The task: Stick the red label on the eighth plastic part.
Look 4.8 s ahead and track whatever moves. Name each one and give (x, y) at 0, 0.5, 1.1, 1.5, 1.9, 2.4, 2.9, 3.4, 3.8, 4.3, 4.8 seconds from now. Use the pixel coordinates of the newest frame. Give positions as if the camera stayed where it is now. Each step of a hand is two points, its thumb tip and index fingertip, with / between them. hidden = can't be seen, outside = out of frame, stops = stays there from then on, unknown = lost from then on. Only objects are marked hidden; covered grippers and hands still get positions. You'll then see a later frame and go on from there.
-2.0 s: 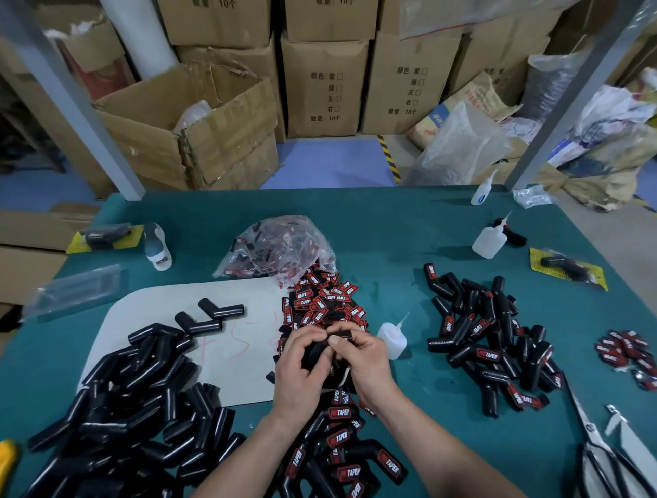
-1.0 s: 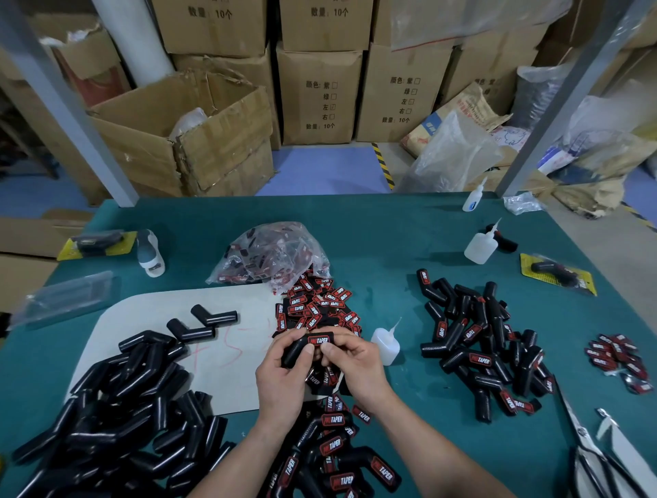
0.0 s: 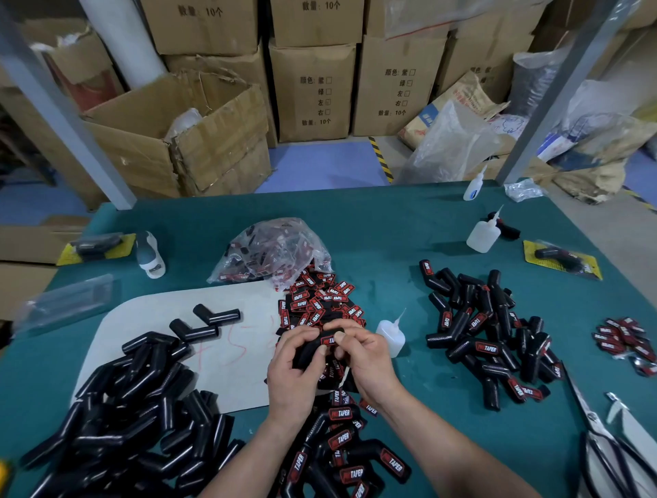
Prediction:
left hand: (323, 347)/(320, 332) (325, 348)/(325, 336) (318, 345)/(319, 335) (319, 346)/(321, 334) (318, 345)/(320, 334) (323, 348)/(324, 339) (323, 348)/(326, 337) (332, 352)/(333, 325) (321, 346)/(324, 333) (311, 340)/(310, 326) (315, 344)/(320, 331)
right hand: (336, 336)/(339, 356) (338, 336)/(340, 358) (328, 341)/(328, 350) (328, 340)/(329, 348) (333, 337)/(328, 351) (340, 333)/(326, 341) (332, 340)/(336, 357) (327, 346)/(321, 333) (339, 331)/(316, 331) (326, 339)/(325, 344) (323, 342)/(320, 337)

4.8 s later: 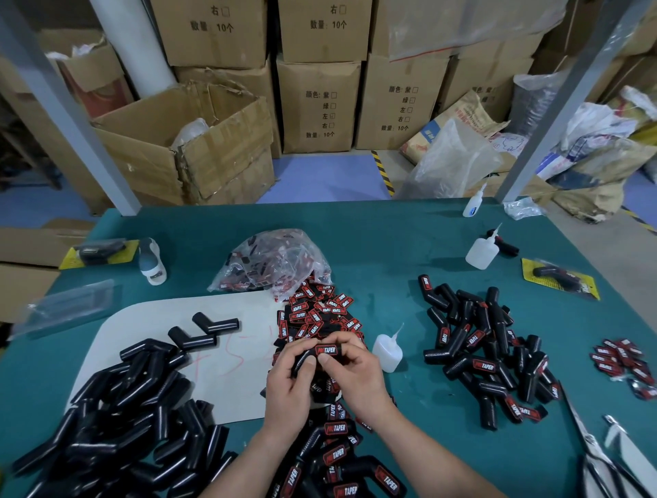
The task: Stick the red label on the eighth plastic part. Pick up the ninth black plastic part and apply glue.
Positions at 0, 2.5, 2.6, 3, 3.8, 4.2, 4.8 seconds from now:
black angled plastic part: (196, 424) (301, 338) (317, 336) (309, 365) (306, 355) stops
white needle-tip glue bottle: (387, 352) (387, 352) (387, 352) (387, 352) (386, 333) (397, 339) (399, 361)
right hand: (320, 354)/(317, 349) (314, 349)/(317, 329) (334, 346)/(339, 331) (390, 357)/(409, 337) (389, 334)/(384, 334) (397, 337)/(393, 340) (402, 350)/(402, 358)

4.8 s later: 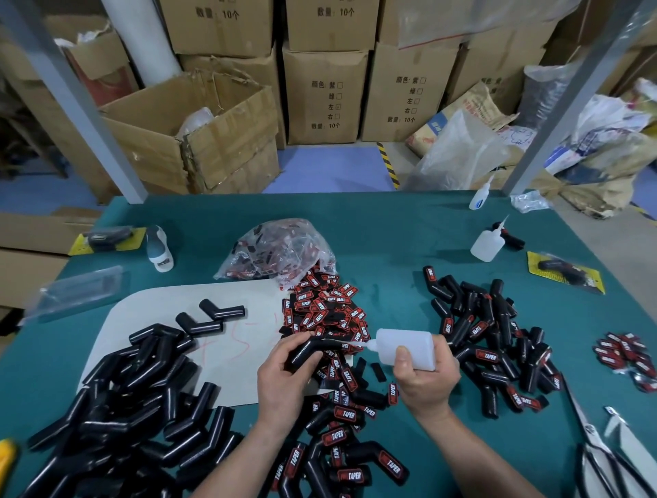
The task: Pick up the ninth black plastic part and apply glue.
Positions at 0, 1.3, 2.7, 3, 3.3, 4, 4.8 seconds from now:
right hand: (407, 337)/(406, 345) (398, 341)/(406, 347) (393, 343)/(403, 348) (391, 343)/(402, 347) (393, 343)/(403, 348) (395, 340)/(405, 346) (398, 338)/(405, 344)

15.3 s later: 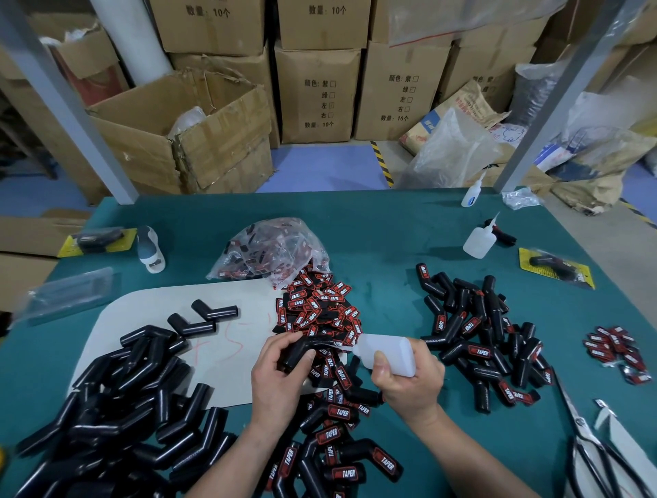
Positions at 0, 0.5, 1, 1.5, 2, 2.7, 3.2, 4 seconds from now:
white needle-tip glue bottle: (385, 353) (387, 352) (393, 350) (392, 348) (391, 349) (389, 353) (386, 356) (379, 325)
right hand: (385, 344)/(395, 342) (385, 342)/(396, 342) (391, 342)/(402, 340) (394, 340)/(407, 339) (392, 337)/(401, 341) (387, 342)/(397, 345) (386, 345)/(397, 344) (368, 334)/(380, 325)

